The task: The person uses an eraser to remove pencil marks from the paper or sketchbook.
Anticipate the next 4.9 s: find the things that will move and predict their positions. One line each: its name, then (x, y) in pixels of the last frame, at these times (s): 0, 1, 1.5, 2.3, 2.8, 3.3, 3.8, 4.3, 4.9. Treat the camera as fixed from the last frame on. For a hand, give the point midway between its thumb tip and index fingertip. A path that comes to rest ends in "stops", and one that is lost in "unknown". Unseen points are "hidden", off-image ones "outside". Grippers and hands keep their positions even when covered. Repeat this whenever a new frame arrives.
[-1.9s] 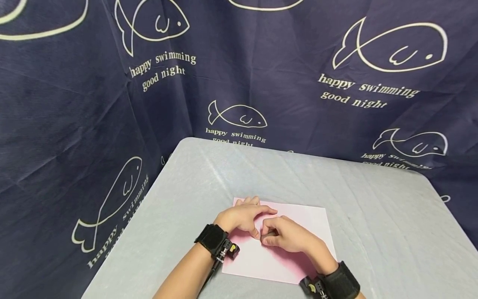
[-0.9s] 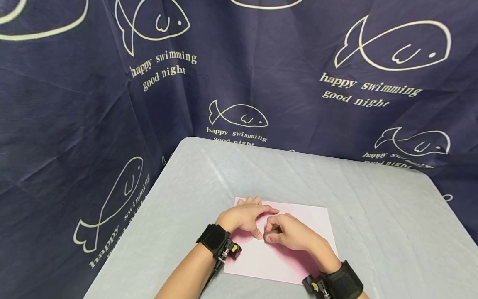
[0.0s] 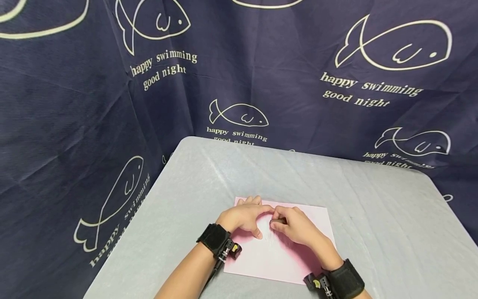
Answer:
small dark eraser: (276, 222) (273, 241) (276, 220) (272, 241) (272, 233) (274, 222) (272, 231) (270, 243) (273, 226)
right hand: (271, 227) (269, 248) (268, 227) (268, 249) (267, 241) (268, 228) (268, 239) (267, 251) (269, 232)

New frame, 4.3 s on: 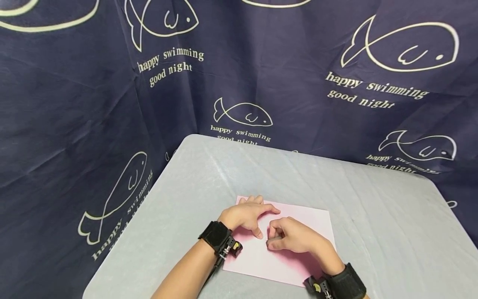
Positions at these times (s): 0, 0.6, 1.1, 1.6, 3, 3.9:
small dark eraser: (272, 241) (276, 225) (275, 228) (272, 240) (277, 226) (276, 235)
right hand: (269, 249) (271, 231) (272, 234) (272, 247) (276, 233) (277, 240)

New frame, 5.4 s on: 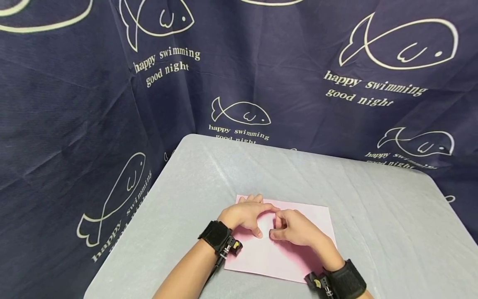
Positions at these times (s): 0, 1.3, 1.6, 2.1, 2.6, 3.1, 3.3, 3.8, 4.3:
small dark eraser: (273, 231) (277, 224) (273, 235) (277, 219) (278, 228) (278, 237) (280, 216) (277, 225) (276, 240)
right hand: (274, 236) (276, 231) (273, 240) (273, 223) (275, 235) (276, 243) (274, 225) (273, 232) (276, 247)

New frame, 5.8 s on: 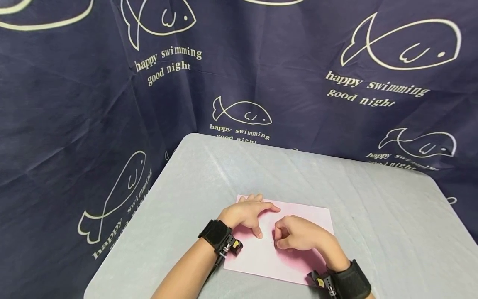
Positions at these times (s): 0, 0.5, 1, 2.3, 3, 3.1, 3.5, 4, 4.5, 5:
small dark eraser: (278, 241) (274, 228) (275, 246) (276, 240) (274, 236) (274, 233) (274, 240) (277, 231) (275, 234) (276, 234)
right hand: (278, 247) (271, 235) (274, 254) (275, 246) (273, 242) (272, 239) (275, 245) (276, 237) (272, 240) (272, 241)

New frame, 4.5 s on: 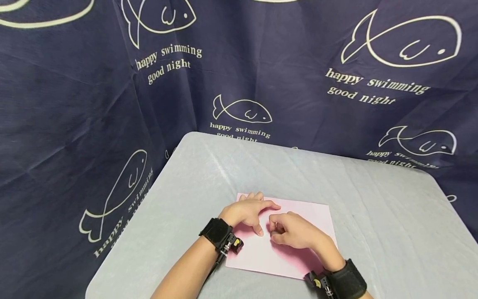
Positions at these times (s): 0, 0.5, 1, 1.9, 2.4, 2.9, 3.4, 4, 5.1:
small dark eraser: (276, 232) (276, 232) (275, 231) (304, 236) (305, 237) (281, 233) (283, 236) (302, 239) (280, 239)
right hand: (273, 238) (272, 239) (273, 238) (300, 243) (301, 243) (274, 239) (280, 242) (298, 245) (275, 246)

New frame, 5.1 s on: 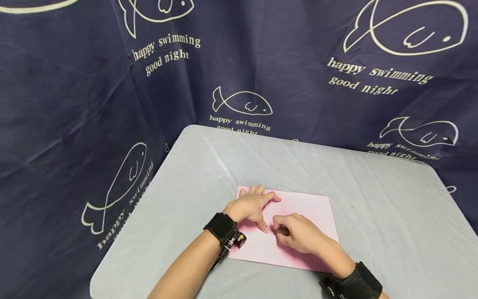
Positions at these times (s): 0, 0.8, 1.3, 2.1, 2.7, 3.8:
small dark eraser: (282, 231) (277, 229) (279, 221) (281, 220) (281, 235) (280, 207)
right hand: (277, 238) (272, 236) (272, 227) (275, 226) (277, 239) (275, 213)

